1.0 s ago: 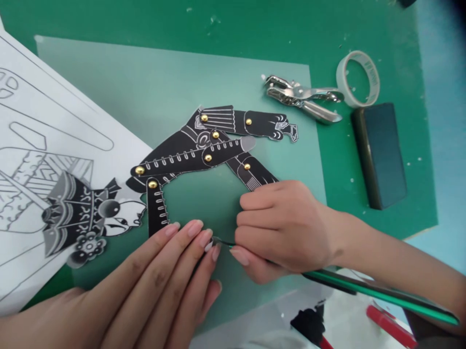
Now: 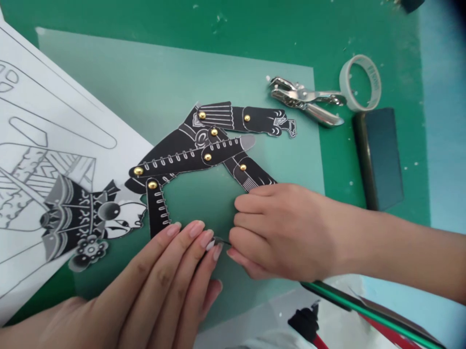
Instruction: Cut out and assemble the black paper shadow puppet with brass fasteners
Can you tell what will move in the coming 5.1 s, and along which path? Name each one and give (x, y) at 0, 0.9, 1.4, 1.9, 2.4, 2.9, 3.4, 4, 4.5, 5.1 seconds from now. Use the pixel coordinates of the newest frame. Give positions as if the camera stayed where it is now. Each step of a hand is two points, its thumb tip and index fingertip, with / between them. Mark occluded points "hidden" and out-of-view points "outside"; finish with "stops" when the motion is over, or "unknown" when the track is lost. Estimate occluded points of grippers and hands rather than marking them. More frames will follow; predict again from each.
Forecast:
green craft knife: (341, 299) (336, 291) (337, 288) (340, 290) (338, 300) (338, 285) (373, 272) (435, 209) (399, 151) (377, 207)
small paper puppet arm piece with gray tip: hidden (210, 247) (210, 247) (210, 247) (210, 246) (210, 246) (211, 248) (212, 251) (202, 188) (195, 212)
right hand: (227, 251)/(254, 245) (229, 253)/(253, 247) (230, 257)/(252, 248) (227, 256)/(255, 251) (224, 254)/(254, 256) (230, 257)/(257, 253) (311, 233)/(302, 242) unknown

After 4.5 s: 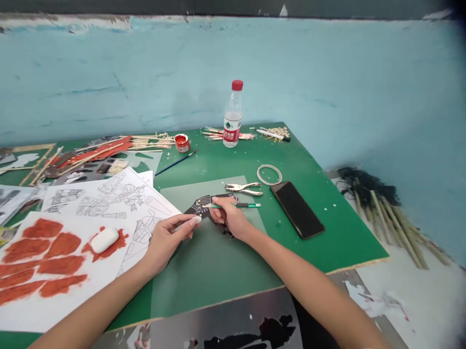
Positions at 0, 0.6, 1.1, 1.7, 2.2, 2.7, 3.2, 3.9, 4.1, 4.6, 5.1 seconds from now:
green craft knife: (236, 206) (227, 218) (225, 218) (224, 219) stops
small paper puppet arm piece with gray tip: (194, 220) (191, 226) (191, 226) (190, 228) (189, 229) (189, 229) stops
left hand: (196, 220)/(197, 220) (192, 224)/(195, 232) stops
right hand: (212, 198)/(221, 216) (205, 210)/(213, 236) (207, 210)/(215, 235) (206, 213)/(213, 237) stops

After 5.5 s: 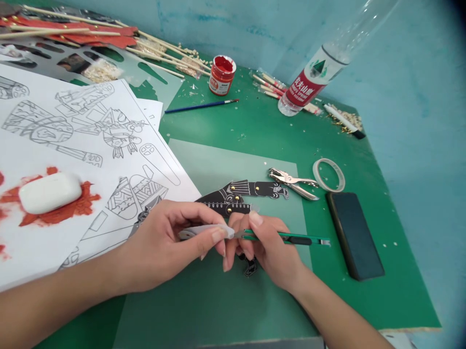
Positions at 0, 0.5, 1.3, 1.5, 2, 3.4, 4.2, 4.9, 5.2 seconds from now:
green craft knife: (282, 238) (284, 234) (283, 236) (283, 237) (285, 237) (282, 276) (284, 279) (285, 278) (287, 275)
left hand: (226, 231)/(229, 245) (232, 232)/(237, 244) (229, 230)/(230, 246) (229, 229)/(229, 246) (233, 231)/(232, 244) (219, 216)/(225, 216) (221, 216)/(221, 225) stops
right hand: (248, 211)/(254, 260) (252, 209)/(259, 258) (247, 211)/(257, 260) (247, 211)/(257, 260) (250, 210)/(254, 257) (245, 222)/(244, 253) (251, 225)/(248, 256) (249, 225)/(246, 258) (253, 226)/(249, 265)

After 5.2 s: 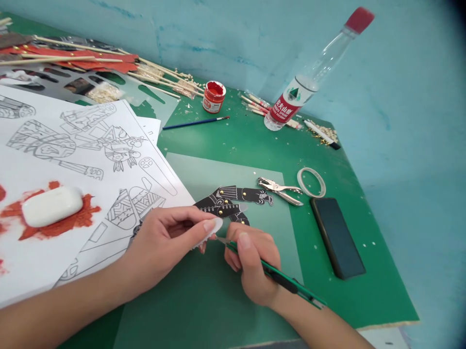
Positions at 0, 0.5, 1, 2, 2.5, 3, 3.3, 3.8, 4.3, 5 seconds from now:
green craft knife: (272, 272) (272, 269) (273, 262) (275, 264) (276, 260) (277, 270) (325, 253) (327, 248) (346, 220) (264, 204)
small paper puppet arm piece with gray tip: (208, 232) (209, 231) (209, 231) (209, 233) (210, 234) (208, 228) (205, 237) (209, 227) (199, 216) (204, 234)
left hand: (216, 223)/(217, 228) (215, 221)/(218, 226) (215, 221)/(218, 227) (217, 223)/(219, 231) (217, 226)/(217, 233) (217, 220)/(216, 225) (218, 228)/(211, 246) (209, 235)/(225, 229) (215, 220)/(218, 223) (220, 232)/(219, 248)
right hand: (242, 230)/(241, 267) (241, 225)/(239, 260) (241, 220)/(245, 260) (242, 224)/(247, 260) (240, 223)/(247, 264) (248, 226)/(251, 260) (286, 205)/(269, 224) (255, 214)/(257, 221) (289, 224)/(272, 250) (252, 198)/(242, 229)

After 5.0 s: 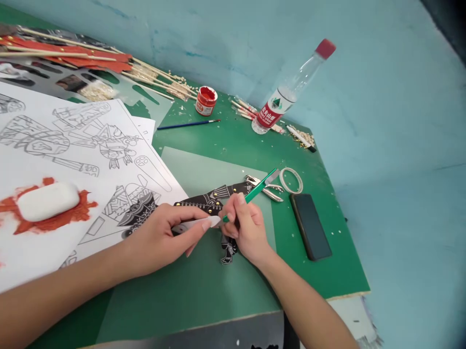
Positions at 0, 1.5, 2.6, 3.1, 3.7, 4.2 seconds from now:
green craft knife: (250, 197) (249, 195) (257, 199) (254, 200) (263, 201) (292, 212)
small paper puppet arm piece with gray tip: (198, 224) (198, 225) (197, 223) (196, 217) (196, 218) (210, 258)
left hand: (212, 221)/(211, 236) (209, 223)/(198, 248) (211, 220)/(205, 240) (214, 215)/(207, 232) (211, 215)/(208, 229) (207, 249)/(228, 247)
right hand: (239, 191)/(231, 219) (244, 191)/(229, 217) (244, 196)/(228, 219) (245, 191)/(226, 211) (255, 187)/(235, 196) (260, 187)/(244, 199)

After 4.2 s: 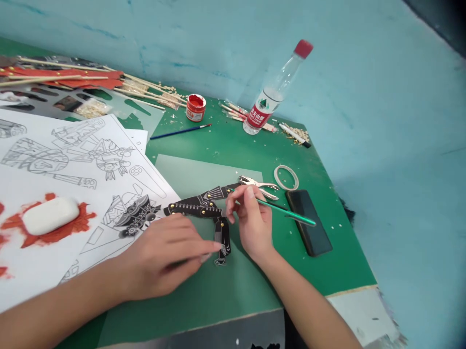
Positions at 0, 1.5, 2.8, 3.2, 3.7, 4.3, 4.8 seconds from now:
green craft knife: (278, 208) (225, 226) hidden hidden hidden (235, 237) (235, 237)
left hand: (200, 249)/(220, 246) (197, 240)/(222, 230) (191, 224)/(205, 218) (193, 229)/(205, 221) (198, 232)/(206, 222) stops
right hand: (246, 186)/(233, 198) (233, 189)/(229, 189) (147, 217)/(122, 203) (105, 138)/(103, 129) (78, 109)/(99, 111) (98, 127)/(103, 127) (107, 137)/(110, 137)

